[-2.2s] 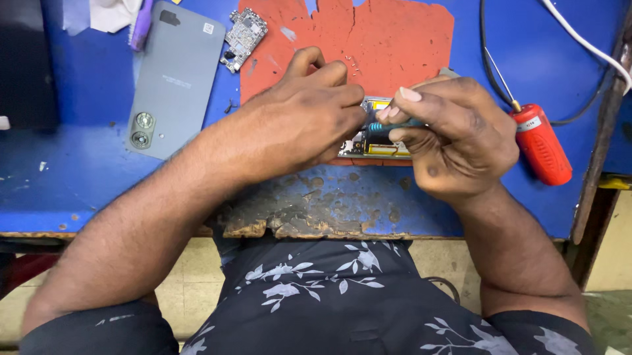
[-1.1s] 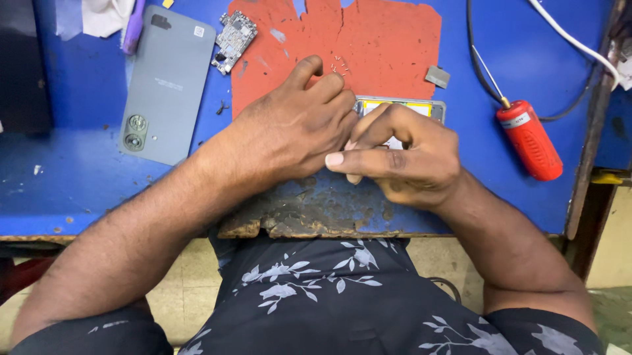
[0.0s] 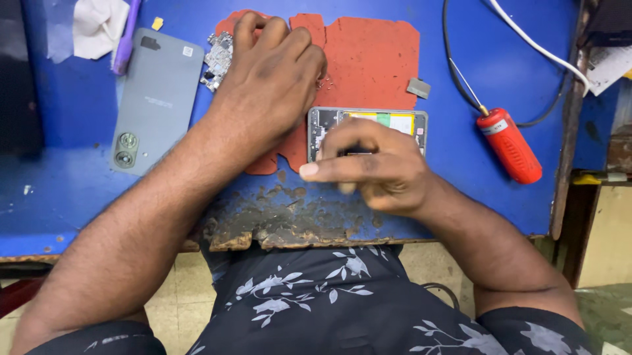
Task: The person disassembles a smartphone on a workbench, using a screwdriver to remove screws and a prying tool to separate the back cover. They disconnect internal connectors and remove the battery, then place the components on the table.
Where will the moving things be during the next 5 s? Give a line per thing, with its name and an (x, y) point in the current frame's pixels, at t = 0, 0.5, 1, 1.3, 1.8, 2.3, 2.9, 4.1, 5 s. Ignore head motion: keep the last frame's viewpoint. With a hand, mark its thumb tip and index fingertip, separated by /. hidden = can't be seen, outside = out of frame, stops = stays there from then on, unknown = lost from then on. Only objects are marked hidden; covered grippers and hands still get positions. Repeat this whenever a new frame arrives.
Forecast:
teal precision screwdriver: hidden hidden hidden hidden hidden (387, 132) (335, 147) hidden hidden
left hand: (313, 76)/(310, 72) (315, 113)/(321, 103) (310, 143)/(312, 137) (320, 162)/(330, 151) (315, 163)/(336, 150) (337, 158)/(327, 147) (316, 82)/(309, 70) (300, 108)/(296, 103) (296, 142)/(292, 133)
right hand: (355, 175)/(309, 172) (353, 163)/(317, 164) (358, 154)/(326, 155) (362, 161)/(326, 161) (348, 166)/(319, 168) (403, 125)/(415, 103) (347, 126)/(339, 121) (326, 177)/(296, 179) (336, 159)/(299, 168)

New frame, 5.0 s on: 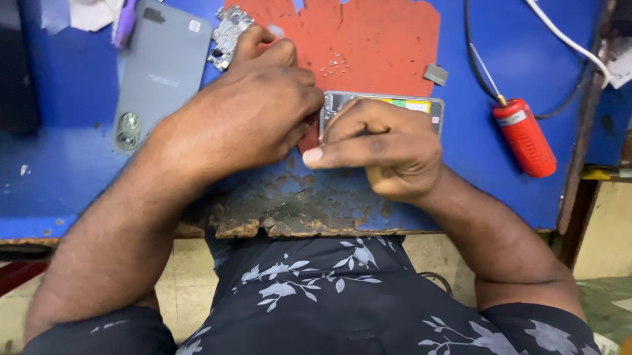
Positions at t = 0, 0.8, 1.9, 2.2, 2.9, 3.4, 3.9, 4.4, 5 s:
teal precision screwdriver: hidden hidden (387, 120) (395, 111) (343, 127) hidden hidden hidden hidden
left hand: (307, 128)/(303, 118) (321, 146)/(324, 134) (322, 137)/(319, 123) (319, 142)/(320, 124) (303, 62)/(303, 52) (306, 80)/(310, 76) (310, 127)/(317, 107) (311, 123)/(313, 109) (311, 129)/(313, 105)
right hand: (350, 147)/(312, 156) (342, 143)/(317, 139) (407, 104)/(412, 95) (412, 102)/(423, 80) (367, 109)/(350, 105) (335, 138)/(313, 137) (330, 143)/(314, 143) (334, 140)/(323, 134) (320, 146)/(318, 143)

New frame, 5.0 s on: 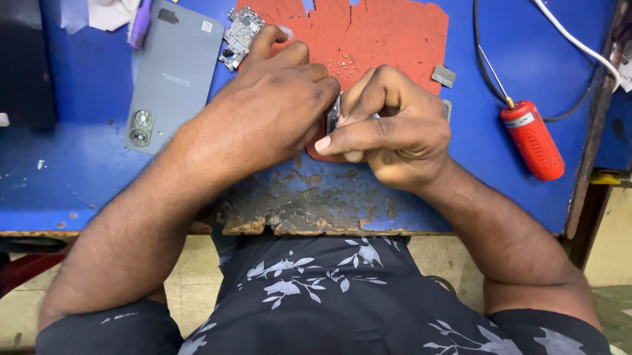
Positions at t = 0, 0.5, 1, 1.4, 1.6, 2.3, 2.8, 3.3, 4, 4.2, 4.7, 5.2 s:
teal precision screwdriver: hidden hidden hidden hidden hidden hidden (368, 119) (376, 115) (382, 109) (383, 109) (372, 90) (358, 95)
left hand: (318, 128)/(320, 105) (312, 128)/(316, 107) (317, 127)/(323, 110) (322, 135)/(328, 120) (319, 138)/(323, 122) (318, 125)/(324, 110) (331, 123)/(329, 112) (334, 124)/(325, 112) (331, 128)/(323, 116) (331, 128)/(324, 111) (313, 65)/(308, 50) (315, 65)/(317, 61)
right hand: (327, 144)/(325, 142) (362, 136)/(327, 131) (365, 130)/(334, 123) (329, 147)/(322, 137) (352, 133)/(327, 128) (362, 124)/(330, 122) (391, 107)/(383, 94) (378, 108)/(386, 85) (378, 108)/(390, 85) (379, 108)/(390, 85) (371, 83)/(378, 61) (355, 85)/(350, 61)

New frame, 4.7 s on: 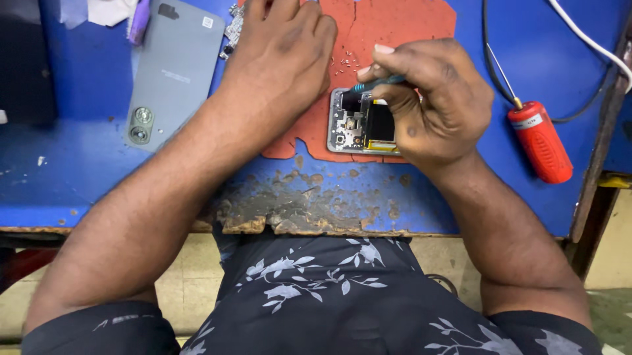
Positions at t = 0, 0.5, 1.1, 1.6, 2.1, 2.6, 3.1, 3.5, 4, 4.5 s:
teal precision screwdriver: (375, 84) (361, 89) (353, 85) (354, 83) (354, 83) (371, 79) (389, 74) (404, 70) (373, 86) (364, 94)
left hand: (315, 58)/(310, 42) (317, 58)/(319, 53) (328, 81)/(332, 62) (322, 101)/(330, 81) (326, 93)/(330, 74) (322, 96)/(334, 74) (340, 91)/(342, 74) (341, 84)/(332, 72) (324, 59)/(319, 49) (327, 72)/(326, 57)
right hand: (375, 76)/(382, 54) (358, 78)/(353, 53) (371, 65)/(343, 63) (369, 73)/(346, 56) (379, 69)/(345, 52) (361, 70)/(345, 50) (375, 78)/(349, 48) (414, 49)/(417, 21) (374, 70)/(373, 43) (373, 76)/(358, 61)

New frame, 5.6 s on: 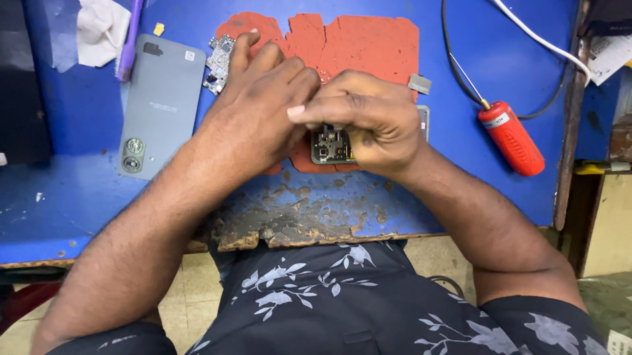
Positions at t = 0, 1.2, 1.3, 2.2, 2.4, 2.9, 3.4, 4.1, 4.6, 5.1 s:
opened smartphone without back cover: (367, 136) (360, 136) (360, 136) (364, 137) (367, 136) (366, 135) (366, 135) (357, 134) (364, 145) (365, 149)
teal precision screwdriver: hidden (323, 115) (324, 115) (332, 112) (387, 71) (415, 64) (440, 83) (439, 108) stops
left hand: (308, 116)/(309, 94) (307, 132)/(309, 113) (309, 126)/(313, 107) (312, 111)/(313, 102) (314, 110)/(308, 105) (312, 102)/(305, 94) (291, 76)/(295, 74) (295, 86)/(289, 67) (264, 72)/(273, 62) (237, 84)/(241, 72)
right hand: (320, 133)/(301, 117) (341, 108)/(311, 97) (336, 106)/(311, 101) (364, 105)/(336, 88) (393, 68)/(405, 30) (413, 48)/(432, 19) (427, 94)/(449, 65) (374, 174)/(377, 130) (373, 179)/(395, 136) (375, 187)/(403, 137)

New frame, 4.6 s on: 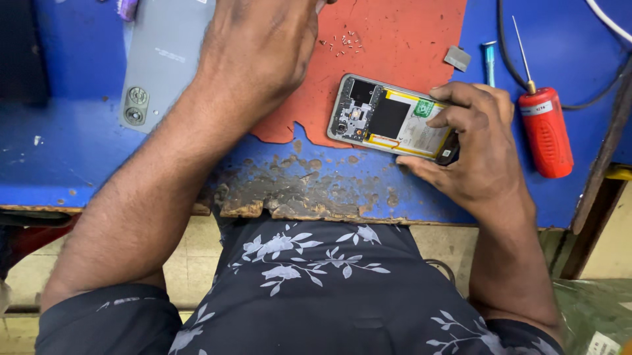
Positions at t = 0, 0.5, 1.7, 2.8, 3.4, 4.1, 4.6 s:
opened smartphone without back cover: (397, 120) (398, 125) (217, 81) (109, 15) (75, 32) (363, 58) (428, 75)
left hand: (302, 15)/(316, 2) (275, 24)/(285, 7) unknown
right hand: (401, 160)/(440, 115) (401, 168)/(449, 118) (205, 151)/(186, 41) (84, 109)/outside (75, 149)/outside (339, 126)/(382, 12) (410, 123)/(481, 60)

